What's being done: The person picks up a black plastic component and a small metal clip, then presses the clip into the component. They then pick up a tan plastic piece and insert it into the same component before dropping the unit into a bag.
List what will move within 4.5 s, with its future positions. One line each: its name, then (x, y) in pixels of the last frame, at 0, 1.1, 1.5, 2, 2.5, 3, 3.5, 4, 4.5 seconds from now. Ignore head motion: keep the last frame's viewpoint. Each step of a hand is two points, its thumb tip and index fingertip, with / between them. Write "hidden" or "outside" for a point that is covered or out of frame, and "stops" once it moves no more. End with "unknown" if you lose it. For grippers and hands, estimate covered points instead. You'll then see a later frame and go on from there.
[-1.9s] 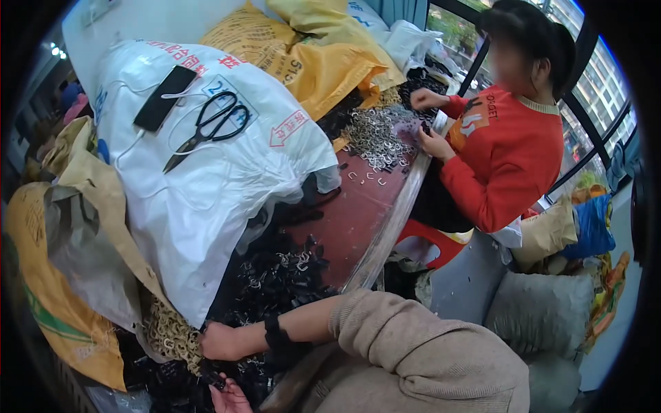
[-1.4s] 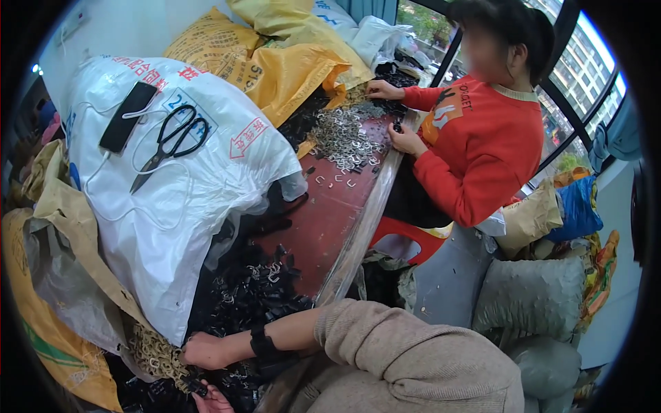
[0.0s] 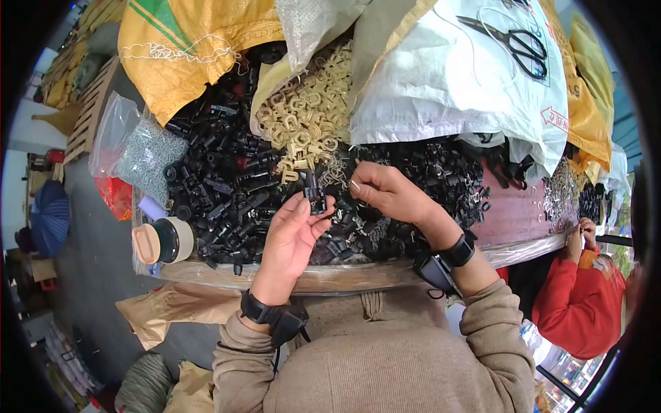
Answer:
black plastic component: (313, 192) (313, 199) (317, 202) (361, 213) (358, 210) (361, 211) (369, 212) (378, 215) (380, 233)
small metal clip: (354, 186) hidden hidden hidden (372, 218) (379, 216) (385, 219) (390, 228) (380, 230)
left hand: (302, 202)/(315, 190) (303, 211)/(314, 192) (306, 214)/(317, 197) (349, 223)/(358, 207) (349, 227)/(355, 207) (348, 223)/(359, 211) (355, 225)/(367, 211) (361, 223)/(374, 215) (366, 229)/(375, 220)
right hand: (351, 187)/(358, 192) (334, 206)/(338, 217) (347, 215)/(350, 222) (382, 227)/(386, 221) (378, 213)/(379, 219) (386, 214)/(389, 219) (389, 217)/(390, 221) (394, 223)/(398, 222) (390, 233)/(395, 230)

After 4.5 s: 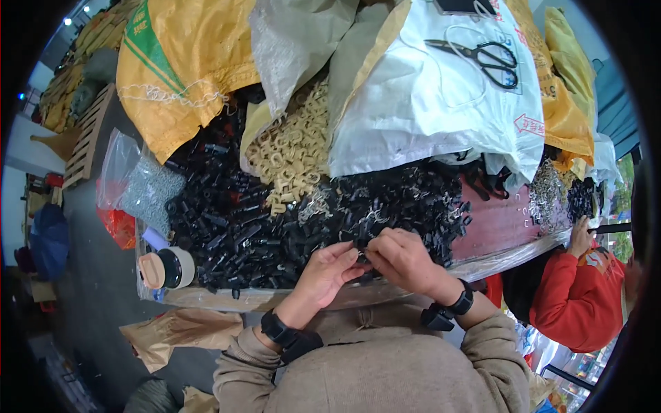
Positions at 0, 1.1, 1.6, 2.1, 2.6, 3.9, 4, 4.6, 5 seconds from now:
black plastic component: (362, 256) (311, 272) (310, 273) (307, 266) (249, 276) (378, 247) (379, 240) (327, 251) (315, 259)
left hand: (349, 253)/(358, 244) (301, 272)/(313, 264) (298, 277)/(310, 267) (298, 279)/(310, 267) (242, 290)/(248, 275) (366, 253)/(381, 247) (367, 247)/(381, 243) (317, 259)/(332, 249) (302, 266)/(319, 252)
right hand: (371, 255)/(376, 252) (325, 275)/(320, 274) (324, 283)/(322, 284) (313, 284)/(320, 267) (294, 292)/(288, 280) (411, 243)/(408, 243) (419, 241)/(418, 239) (362, 229)/(363, 223) (351, 235)/(352, 228)

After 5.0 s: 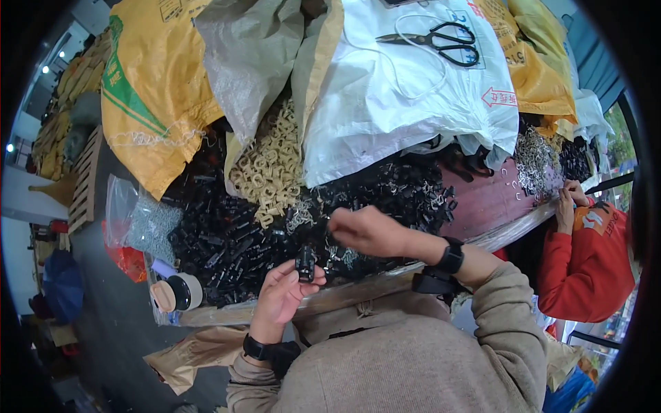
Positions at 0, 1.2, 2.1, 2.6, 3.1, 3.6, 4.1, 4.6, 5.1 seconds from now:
black plastic component: (306, 264) (340, 241) hidden hidden (367, 230) (392, 221) (382, 230) (384, 233) (387, 243)
tan plastic piece: hidden hidden hidden (312, 197) (395, 215) (395, 229) (386, 236) (386, 235) (390, 239)
black cylindrical plastic housing: hidden (495, 160) (463, 186) stops
left hand: (294, 272)/(309, 257) (328, 244)/(341, 238) unknown
right hand: (336, 237)/(335, 231) (469, 164)/(481, 155) (385, 208)/(382, 201) (317, 202)/(318, 196) (393, 221)/(395, 221) (404, 227)/(399, 226) (394, 235)/(390, 238) (396, 228)/(391, 234) (400, 240)/(401, 238)

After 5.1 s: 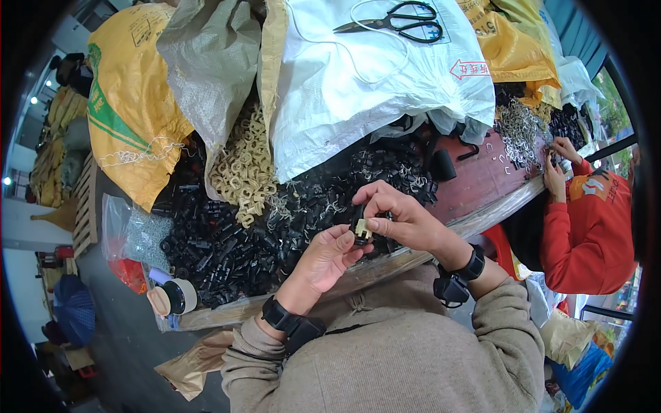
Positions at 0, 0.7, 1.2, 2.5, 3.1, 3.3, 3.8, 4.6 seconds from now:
black plastic component: (360, 231) (327, 205) (334, 206) (372, 229) (356, 225) (351, 227) (369, 233) hidden
tan plastic piece: (362, 227) (325, 211) (338, 212) (371, 224) (355, 221) (353, 226) (359, 231) hidden
black cylindrical plastic housing: (442, 165) (442, 165) (442, 165) (442, 165) (447, 166) (421, 201) (386, 232) (383, 240)
left hand: (347, 233)/(358, 226) (321, 211)/(328, 207) (328, 212)/(334, 202) (374, 228)/(380, 227) (359, 224)/(363, 216) (355, 231)/(360, 220) (361, 233)/(364, 219) (360, 226)/(352, 208)
right hand: (369, 227)/(371, 225) (442, 199)/(438, 186) (424, 195)/(424, 196) (385, 234)/(379, 219) (444, 176)/(449, 159) (425, 209)/(421, 185) (390, 241)/(379, 216) (390, 268)/(355, 216)

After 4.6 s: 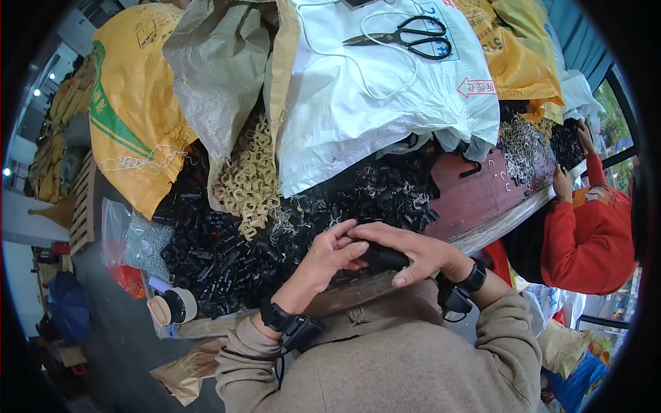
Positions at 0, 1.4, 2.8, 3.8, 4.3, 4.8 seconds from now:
green woven sack: hidden (452, 280) (429, 300) (444, 298) (439, 298) (424, 301)
left hand: (363, 244)/(355, 224) (288, 256)/(292, 241) (447, 267)/(467, 241) (440, 266)/(470, 242) (441, 266)/(471, 240) (438, 261)/(469, 236)
right hand: (393, 287)/(359, 234) (455, 303)/(454, 289) (453, 274)/(454, 268) (473, 294)/(471, 299) (439, 302)/(445, 302) (440, 309)/(442, 314)

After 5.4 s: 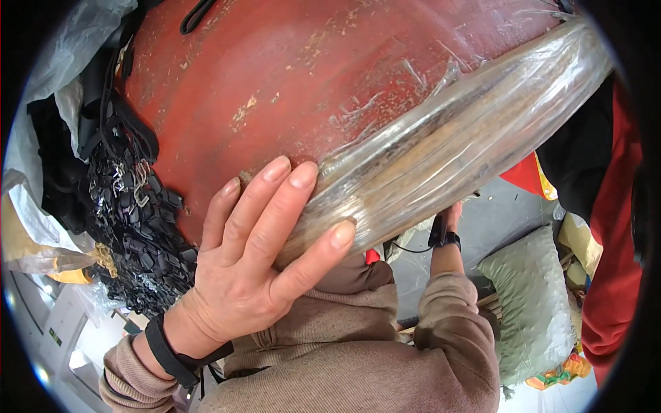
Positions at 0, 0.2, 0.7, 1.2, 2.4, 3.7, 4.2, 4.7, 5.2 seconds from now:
right hand: (452, 195)/(451, 195) (459, 206)/(458, 198) (455, 204)/(453, 196) (452, 202)/(449, 195) (455, 213)/(453, 203) (463, 208)/(459, 214) (459, 201)/(459, 206) (489, 264)/(484, 269) (459, 194)/(465, 183)

